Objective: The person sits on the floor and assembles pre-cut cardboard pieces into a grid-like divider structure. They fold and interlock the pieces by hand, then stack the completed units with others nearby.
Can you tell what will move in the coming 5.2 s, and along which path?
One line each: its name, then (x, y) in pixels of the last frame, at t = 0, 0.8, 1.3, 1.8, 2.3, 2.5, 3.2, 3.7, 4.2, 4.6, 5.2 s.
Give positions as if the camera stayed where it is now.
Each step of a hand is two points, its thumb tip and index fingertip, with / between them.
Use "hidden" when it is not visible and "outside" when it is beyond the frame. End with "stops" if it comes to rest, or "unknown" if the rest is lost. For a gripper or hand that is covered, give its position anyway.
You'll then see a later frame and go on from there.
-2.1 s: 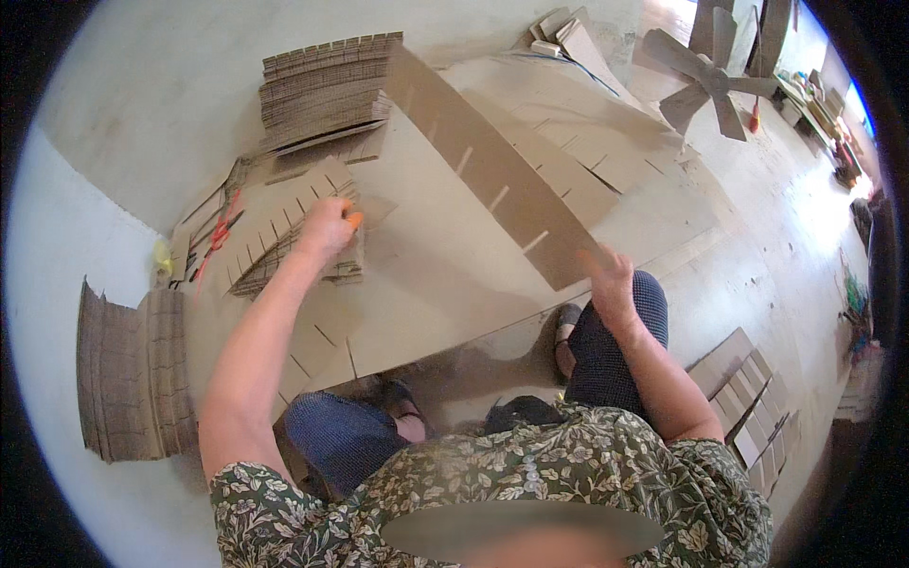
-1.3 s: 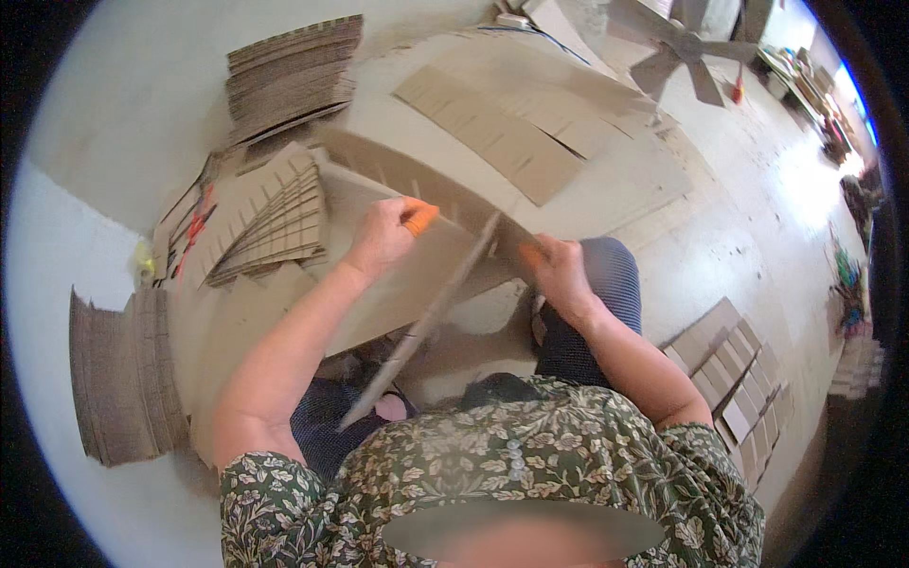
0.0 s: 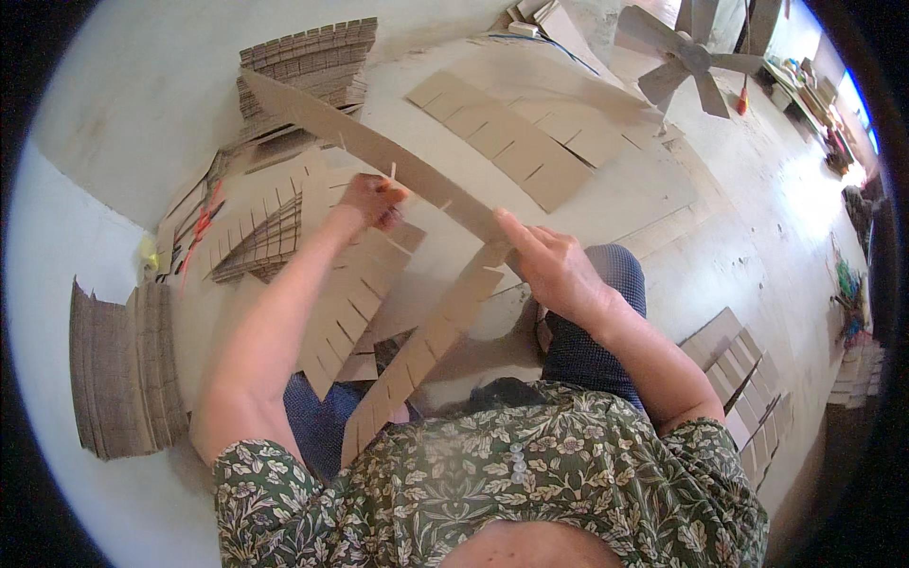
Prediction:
long slotted cardboard strip: (398, 163) (440, 179) (453, 212) (455, 195) (448, 180) (443, 176) (436, 179) (441, 184) (442, 181) (467, 184) (471, 181)
comb-like cardboard strip: (423, 348) (445, 350) (448, 348) (452, 346) (459, 345) (458, 344) (455, 345) (455, 343) (452, 345) (476, 325) (485, 328)
comb-like cardboard strip: (358, 301) (387, 327) (412, 330) (435, 325) (435, 317) (432, 316) (429, 315) (433, 312) (432, 308) (453, 295) (450, 289)
comb-like cardboard strip: hidden (340, 243) (340, 243) (338, 297) (344, 255) (347, 261) (361, 284) (372, 307) (363, 301) (418, 272) (405, 280)
left hand: (404, 191)/(402, 202) (443, 207)/(444, 211) (464, 227)/(459, 233) (354, 208)/(341, 197) (380, 205)/(380, 202) (378, 191)/(379, 198) (384, 192)/(385, 199) (408, 190)/(412, 197) (403, 190)/(409, 195) (416, 203)/(405, 198) (409, 217)/(406, 212)
right hand: (529, 261)/(502, 209) (543, 267)/(522, 216) (532, 276)/(509, 237) (544, 271)/(523, 227) (556, 279)/(535, 231) (552, 279)/(532, 231) (546, 279)/(525, 234) (543, 277)/(524, 229) (547, 269)/(526, 226) (557, 244)/(534, 207) (487, 186)/(472, 148)

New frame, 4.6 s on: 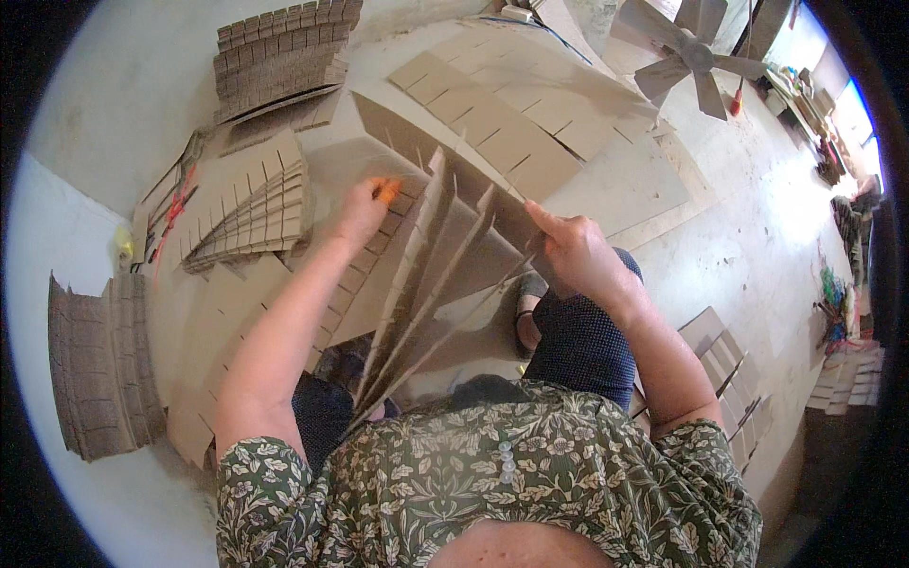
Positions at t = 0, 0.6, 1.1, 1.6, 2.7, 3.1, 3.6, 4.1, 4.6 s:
comb-like cardboard strip: (462, 324) (470, 326) (474, 334) (477, 340) (493, 326) (490, 333) (487, 337) stops
comb-like cardboard strip: (438, 291) (434, 284) (445, 306) (443, 309) (439, 310) (449, 316) (444, 313) (437, 317) (444, 308)
comb-like cardboard strip: (405, 277) (389, 282) (411, 275) (407, 291) (410, 283) (423, 291) (411, 288) (408, 295) (421, 283)
comb-like cardboard strip: (362, 263) (357, 272) (338, 273) (372, 255) (381, 269) (396, 273) (377, 288) (370, 279) (370, 279)
comb-like cardboard strip: hidden hidden hidden (241, 195) (236, 204) (264, 228) (303, 236) (311, 254) (319, 243)
left hand: (401, 189)/(389, 183) (393, 203)/(390, 197) (357, 164)/(354, 171) (388, 153)/(393, 163) (290, 171)/(283, 169) (283, 165)/(282, 168) (319, 135)/(317, 143) (342, 132)/(347, 141) (259, 120)/(251, 119)
right hand: (550, 242)/(528, 202) (478, 176)/(465, 134) (504, 197)/(484, 162) (507, 216)/(484, 177) (487, 190)/(484, 175) (497, 192)/(493, 180) (498, 196)/(492, 180) (492, 192)/(491, 180) (499, 186)/(506, 178)

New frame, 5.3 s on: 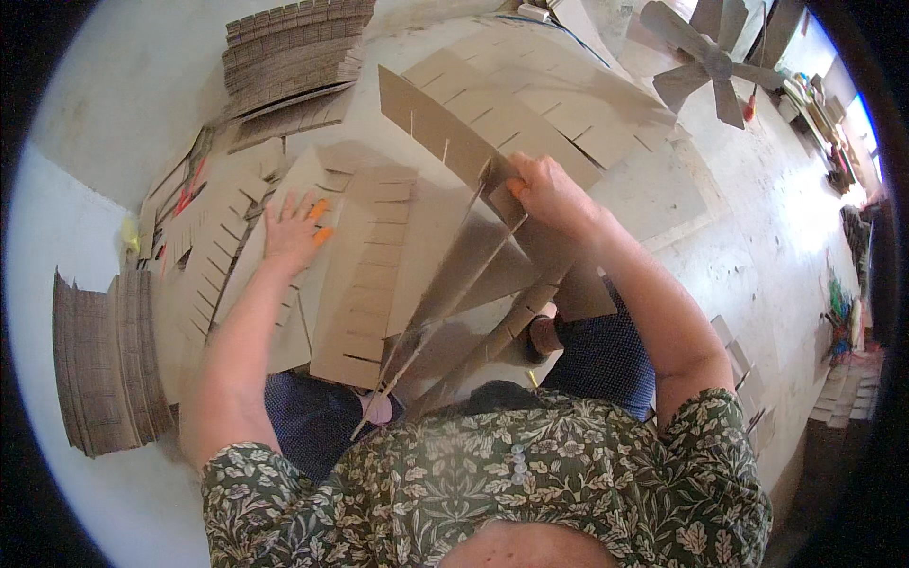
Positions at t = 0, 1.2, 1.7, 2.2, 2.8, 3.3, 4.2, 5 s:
long slotted cardboard strip: (487, 170) (479, 189) (468, 183) (462, 188) (463, 187) (447, 181) (460, 136) (442, 144)
comb-like cardboard strip: (494, 341) (493, 347) (516, 318) (498, 341) (497, 339) (514, 329) (529, 303) (504, 309)
comb-like cardboard strip: (452, 312) (450, 324) (435, 312) (445, 324) (450, 320) (441, 329) (442, 257) (401, 254)
comb-like cardboard strip: (433, 281) (419, 290) (407, 283) (417, 297) (416, 303) (410, 308) (429, 231) (385, 228)
comb-like cardboard strip: (362, 277) (379, 292) (355, 268) (355, 286) (369, 294) (362, 292) (389, 215) (351, 213)
comb-like cardboard strip: (284, 256) (272, 237) (265, 244) (275, 247) (338, 271) (343, 268) (367, 209) (331, 210)
long slotted cardboard strip: (192, 376) (192, 376) (192, 376) (192, 376) (192, 376) (192, 376) (192, 376) (207, 398)
left hand: (324, 227)/(318, 200) (398, 161)/(396, 169) (332, 206)/(306, 180) (326, 192)/(317, 192) (348, 153)/(355, 159) (330, 174)/(328, 163) (221, 268)/(194, 243) (244, 321)/(226, 314)
right hand: (515, 184)/(517, 176) (504, 203)/(505, 193) (489, 190)/(491, 181) (495, 199)/(487, 186) (497, 196)/(498, 192) (492, 193)/(491, 184) (492, 141)/(488, 130) (474, 201)/(461, 171)

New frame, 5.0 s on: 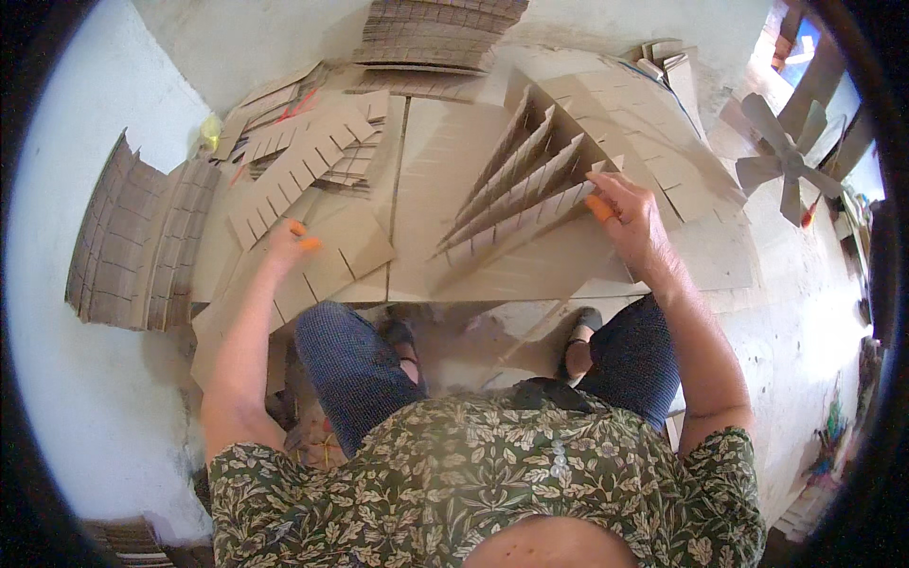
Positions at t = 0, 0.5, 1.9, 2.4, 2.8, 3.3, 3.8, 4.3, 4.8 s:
long slotted cardboard strip: (585, 149) (628, 190) (628, 190) (628, 190) (628, 190) (617, 183) (607, 177) (598, 171) (592, 167)
comb-like cardboard strip: (554, 319) (525, 309) (525, 309) (525, 309) (515, 297) (521, 297) (536, 304) (549, 323) (554, 330)
comb-like cardboard strip: (514, 227) (567, 241) (567, 241) (567, 241) (567, 241) (567, 241) (567, 241) (537, 274) (541, 269)
comb-like cardboard strip: (514, 199) (557, 214) (557, 214) (557, 214) (557, 214) (557, 214) (511, 225) (501, 239) (520, 233)
comb-like cardboard strip: (500, 173) (549, 194) (549, 194) (549, 194) (549, 194) (549, 194) (549, 194) (500, 201) (457, 217)
comb-like cardboard strip: (487, 163) (541, 178) (541, 178) (541, 178) (541, 178) (541, 178) (541, 178) (491, 186) (505, 190)
long slotted cardboard strip: (295, 284) (556, 206) (609, 168) (593, 178) (602, 179) (594, 170) (602, 166) (590, 178) (589, 175)
left hand: (313, 247)/(294, 234) (434, 195)/(442, 170) (440, 227)/(442, 201) (497, 195)/(501, 177) (576, 272)/(565, 262) (575, 267)/(564, 258) (536, 181)/(527, 160) (529, 192)/(517, 185) (491, 157)/(479, 157)
right hand: (591, 203)/(587, 176) (545, 226)/(542, 179) (674, 235)/(671, 224) (651, 246)/(648, 237) (645, 229)/(643, 221) (640, 254)/(641, 247) (614, 192)/(607, 149) (626, 221)/(608, 187) (633, 225)/(612, 180)

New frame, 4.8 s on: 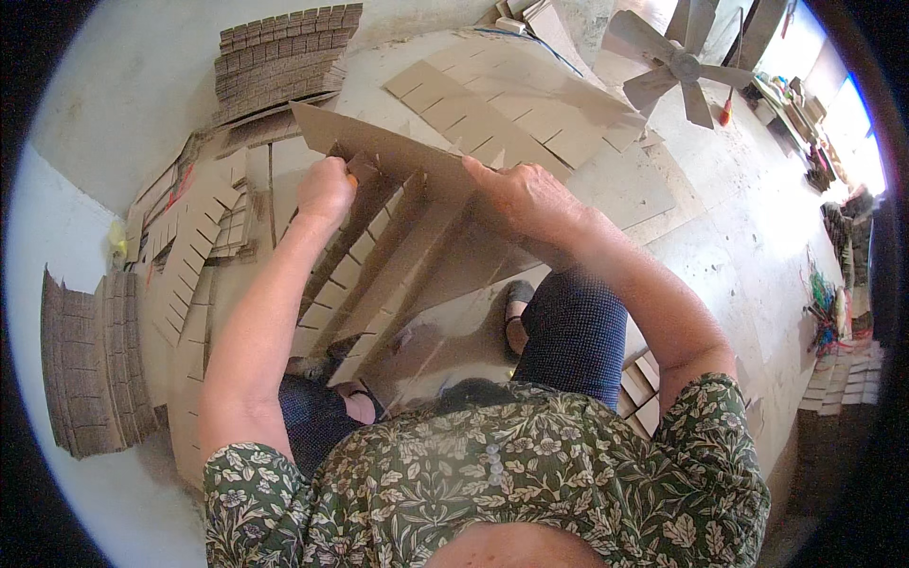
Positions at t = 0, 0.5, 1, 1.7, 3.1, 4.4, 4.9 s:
long slotted cardboard strip: (436, 156) (427, 154) (423, 151) (412, 152) (456, 132) (495, 149) (495, 149)
comb-like cardboard strip: (454, 334) (464, 331) (460, 334) (462, 328) (505, 314) (453, 288) (453, 288)
comb-like cardboard strip: (395, 291) (406, 300) (409, 307) (359, 288) (441, 277) (419, 259) (419, 259)
comb-like cardboard strip: (355, 267) (351, 278) (353, 283) (313, 268) (393, 248) (387, 239) (387, 239)
comb-like cardboard strip: (324, 256) (314, 251) (311, 255) (289, 262) (337, 236) (341, 220) (341, 220)
comb-like cardboard strip: (301, 244) (290, 244) (296, 245) (291, 252) (299, 219) (306, 202) (306, 202)
long slotted cardboard strip: (426, 170) (420, 171) (417, 167) (407, 175) (452, 160) hidden (483, 156)
long slotted cardboard strip: hidden hidden hidden hidden (206, 360) (459, 144) (459, 158)
left hand: (349, 179)/(340, 182) (322, 156)/(311, 157) (342, 155)/(331, 158) (326, 166)/(316, 170) (228, 274)/(200, 254) (346, 138)/(323, 98) (358, 102)/(354, 90)
right hand: (506, 198)/(469, 160) (505, 202)/(467, 166) (511, 207)/(471, 167) (504, 201)/(461, 168) (535, 182)/(497, 151) (568, 158)/(554, 143) (562, 206)/(555, 195)

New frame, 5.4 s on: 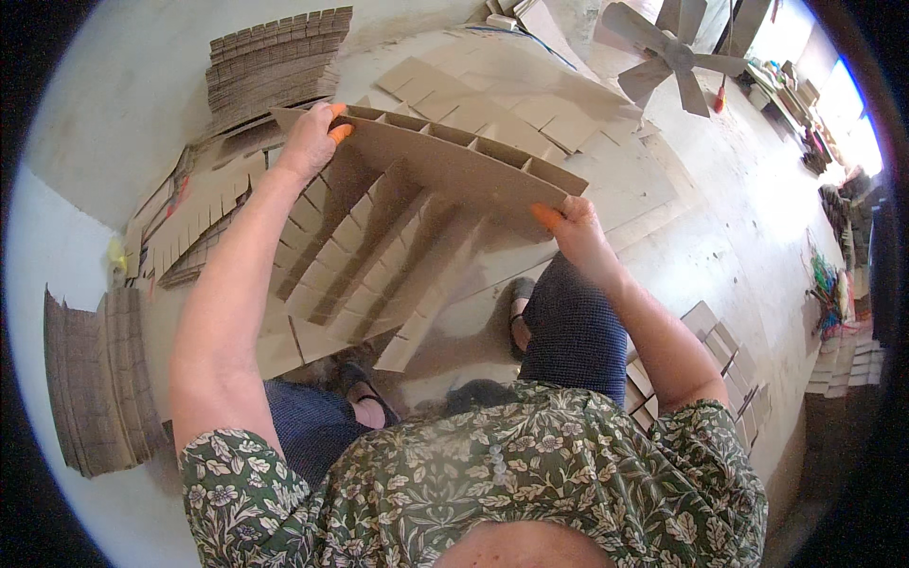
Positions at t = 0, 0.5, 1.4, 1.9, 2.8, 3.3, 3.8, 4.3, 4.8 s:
comb-like cardboard strip: (433, 295) (430, 291) (429, 289) (429, 289) (434, 300) (433, 301) (445, 314) stops
comb-like cardboard strip: (381, 267) (381, 267) (381, 268) (394, 286) (399, 266) (399, 266) (399, 266) (404, 286) (405, 292)
comb-like cardboard strip: (338, 244) (338, 244) (338, 244) (338, 244) (338, 244) (338, 244) (356, 249) stops
long slotted cardboard strip: (440, 168) (429, 164) (434, 167) (422, 166) (431, 167) (432, 167) (429, 161) (427, 173) (424, 170)
left hand: (342, 130)/(340, 110) (464, 250)/(445, 243) (433, 208)/(409, 192) (418, 197)/(407, 191) (461, 250)/(449, 253) (458, 254)/(449, 254) (395, 216)/(382, 205) (425, 252)/(412, 243) (429, 262)/(418, 255)
right hand: (533, 211)/(533, 212) (523, 215)/(541, 229) (532, 219)/(540, 224) (530, 219)/(537, 222) (533, 229)/(544, 234) (538, 226)/(548, 229) (523, 210)/(504, 167) (538, 225)/(505, 187) (542, 232)/(513, 191)

